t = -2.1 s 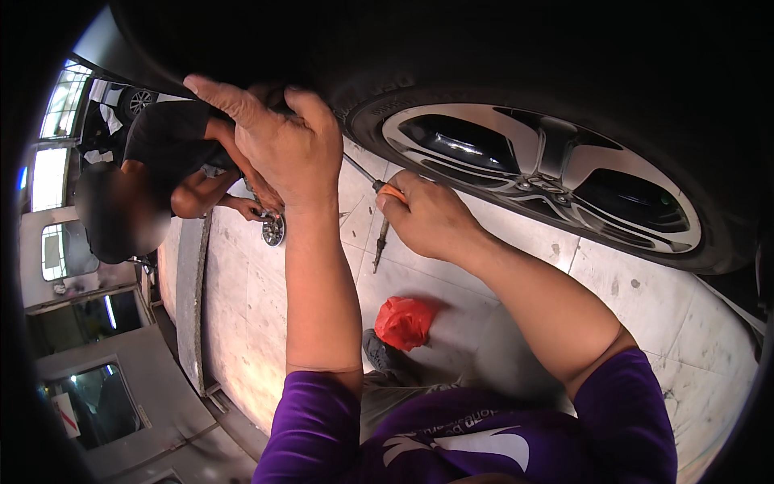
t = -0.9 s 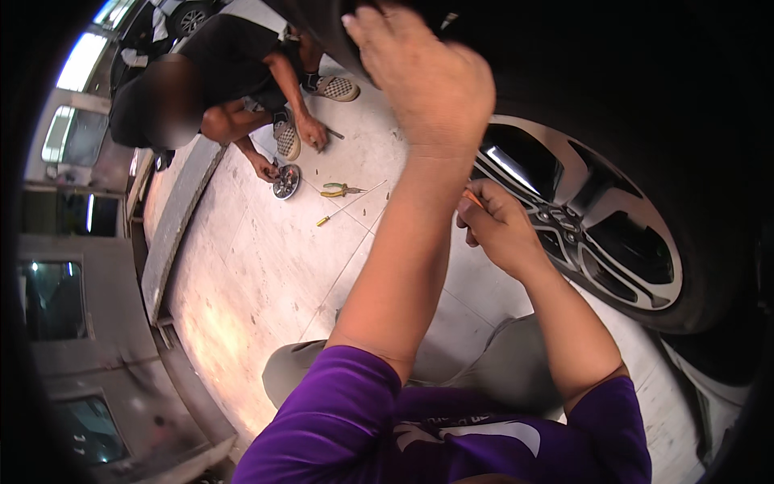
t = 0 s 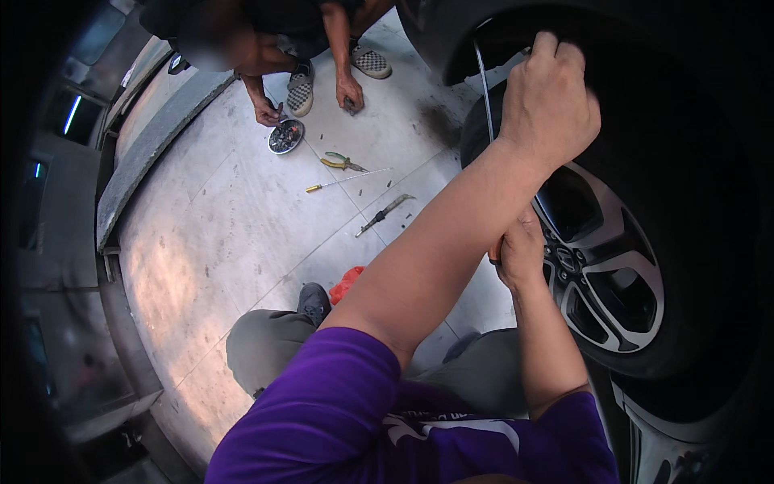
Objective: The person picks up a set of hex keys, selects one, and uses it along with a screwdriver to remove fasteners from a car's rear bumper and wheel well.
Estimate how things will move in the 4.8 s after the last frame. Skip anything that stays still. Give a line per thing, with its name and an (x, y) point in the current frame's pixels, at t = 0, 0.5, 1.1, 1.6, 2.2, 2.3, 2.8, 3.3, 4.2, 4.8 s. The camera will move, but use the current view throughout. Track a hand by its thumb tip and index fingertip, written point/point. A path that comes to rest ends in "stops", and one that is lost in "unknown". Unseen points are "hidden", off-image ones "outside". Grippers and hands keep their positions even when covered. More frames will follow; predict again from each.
orange-handled screwdriver: (491, 136) (459, 140) (417, 148) (417, 151) (417, 150) (416, 151) (351, 106) (393, 148) (366, 116) (453, 171)
left hand: (575, 89)/(568, 73) (532, 47)/(533, 18) (459, 37)/(450, 32) (457, 65)/(451, 72) (452, 69)/(446, 75) (451, 67)/(446, 75) (430, 46)/(411, 35) (469, 51)/(459, 48) (445, 57)/(447, 45) (435, 96)/(442, 88)
right hand: (498, 201)/(485, 192) (381, 133)/(358, 117) (442, 80)/(428, 83) (437, 95)/(430, 94) (434, 104)/(424, 96) (432, 104)/(422, 97) (411, 67)/(391, 64) (425, 85)/(403, 95) (430, 72)/(396, 76) (461, 104)/(443, 133)

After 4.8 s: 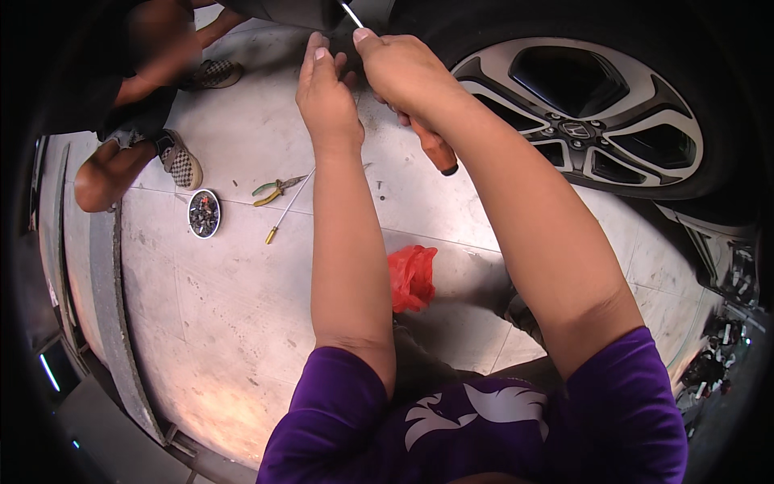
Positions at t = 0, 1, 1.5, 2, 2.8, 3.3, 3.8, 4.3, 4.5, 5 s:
orange-handled screwdriver: (415, 119) (394, 50) (300, 121) (391, 146) (447, 193) (455, 217) hidden hidden hidden (469, 237)
left hand: (322, 51)/(319, 38) (328, 31)/(329, 27) (260, 51)/(274, 52) (382, 16)/outside (469, 30)/outside (490, 55)/outside (472, 68)/outside (458, 60)/outside (452, 59)/outside (466, 61)/outside
right hand: (366, 37)/(368, 84) (395, 67)/(405, 50) (283, 85)/(324, 70) (322, 85)/(333, 55) (452, 206)/(452, 201) (466, 231)/(466, 226) (447, 185)/(446, 176) outside outside outside

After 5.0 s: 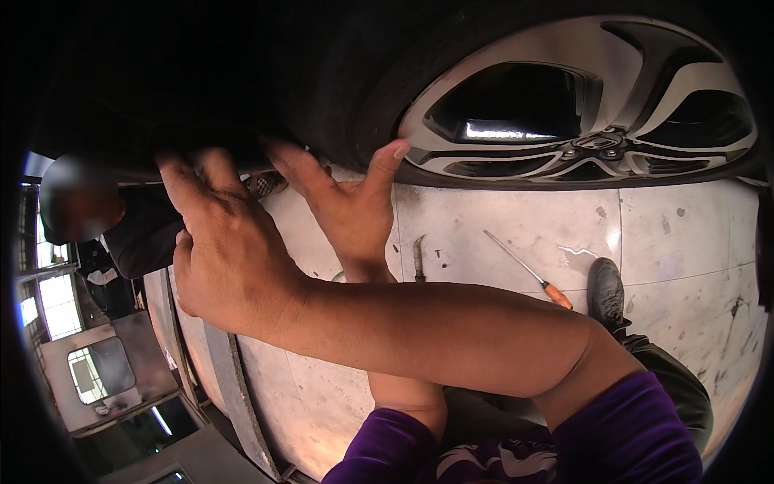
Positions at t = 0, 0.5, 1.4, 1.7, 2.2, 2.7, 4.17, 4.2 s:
left hand: (413, 147)/(274, 129) (420, 135)/(333, 135) (409, 133)/(339, 124) (425, 127)/(338, 108) (416, 118)/(311, 110) (324, 140)/(328, 129) (277, 148)/(293, 113) (277, 148)/(293, 113)
right hand: (195, 230)/(180, 150) (230, 177)/(227, 162) (254, 160)/(269, 159) (282, 144)/(302, 132) (276, 145)/(271, 118) (325, 121)/(322, 100) (316, 130)/(287, 112) (317, 128)/(287, 110)

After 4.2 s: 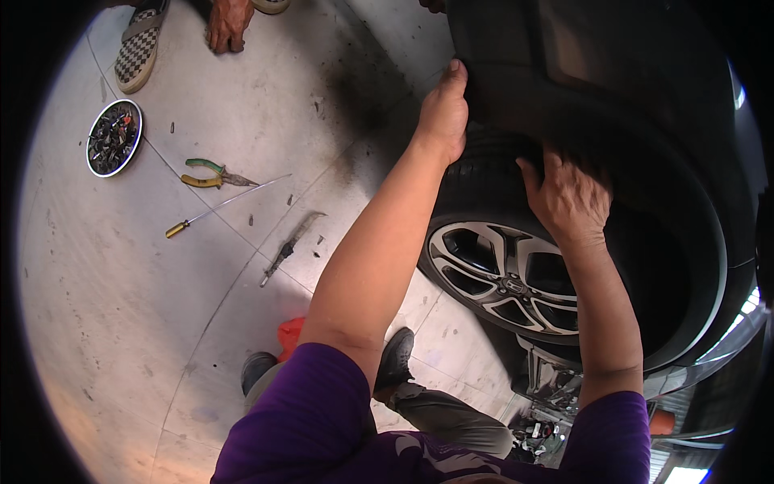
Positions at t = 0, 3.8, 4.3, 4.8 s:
right hand: (530, 161)/(548, 138) (576, 246)/(619, 198) (572, 238)/(614, 194) (557, 217)/(591, 172)

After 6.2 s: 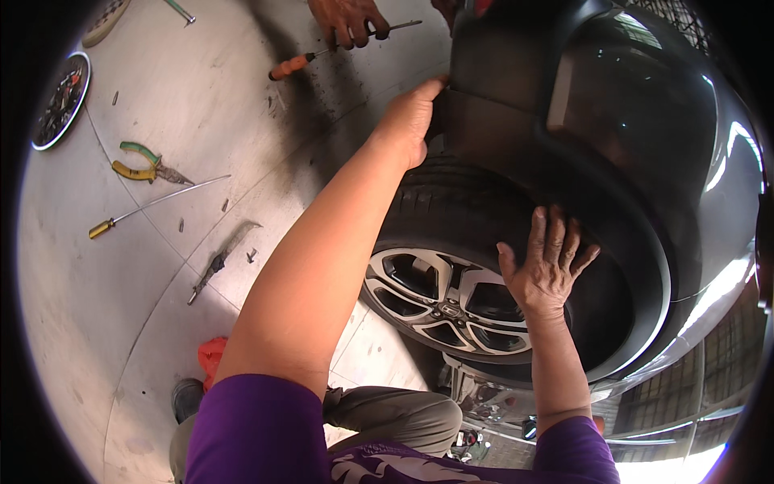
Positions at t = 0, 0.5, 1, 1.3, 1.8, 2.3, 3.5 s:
left hand: (444, 77)/(447, 85) (444, 82)/(447, 90) (440, 85)/(444, 94) (427, 77)/(434, 86) (270, 174)/(270, 161) (113, 472)/(100, 449) outside
right hand: (503, 247)/(541, 208) (503, 247)/(540, 210) (502, 249)/(539, 213) (504, 246)/(537, 209) (507, 238)/(533, 201) (419, 266)/(425, 239) (127, 224)/(130, 191)

